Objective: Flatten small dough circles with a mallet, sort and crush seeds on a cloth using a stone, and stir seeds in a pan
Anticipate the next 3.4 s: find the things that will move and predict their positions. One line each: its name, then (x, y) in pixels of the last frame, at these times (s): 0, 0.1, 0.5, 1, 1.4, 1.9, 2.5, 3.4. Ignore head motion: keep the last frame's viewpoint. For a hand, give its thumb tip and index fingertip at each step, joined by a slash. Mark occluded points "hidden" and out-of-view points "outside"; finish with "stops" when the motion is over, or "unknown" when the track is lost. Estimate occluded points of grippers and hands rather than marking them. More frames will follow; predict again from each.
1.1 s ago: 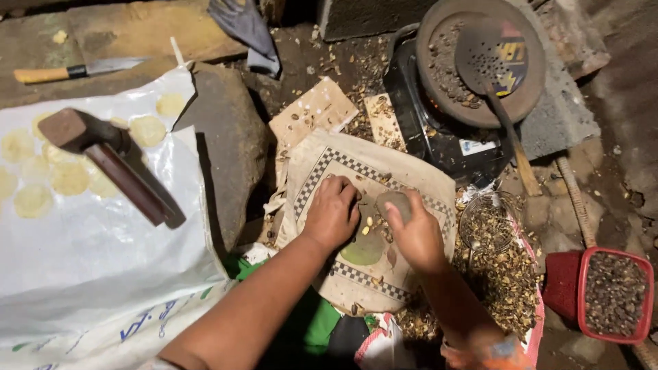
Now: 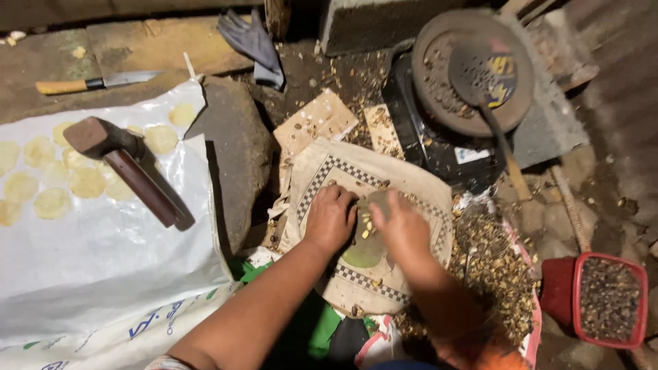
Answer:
round grey stone: (381, 206) (375, 208) (395, 222) (395, 203) (385, 201) (372, 207) (379, 204) (390, 214)
left hand: (354, 209)/(355, 200) (355, 209)/(355, 202) (370, 210)/(367, 205) (356, 210)/(352, 199) (359, 207)/(355, 200) (354, 212)/(346, 202) (357, 203)/(353, 202) (354, 248)/(354, 238)
right hand: (369, 206)/(386, 189) (365, 217)/(380, 197) (390, 225)/(404, 210) (386, 208)/(401, 192) (377, 210)/(388, 191) (370, 219)/(377, 196) (376, 210)/(381, 191) (385, 221)/(393, 202)

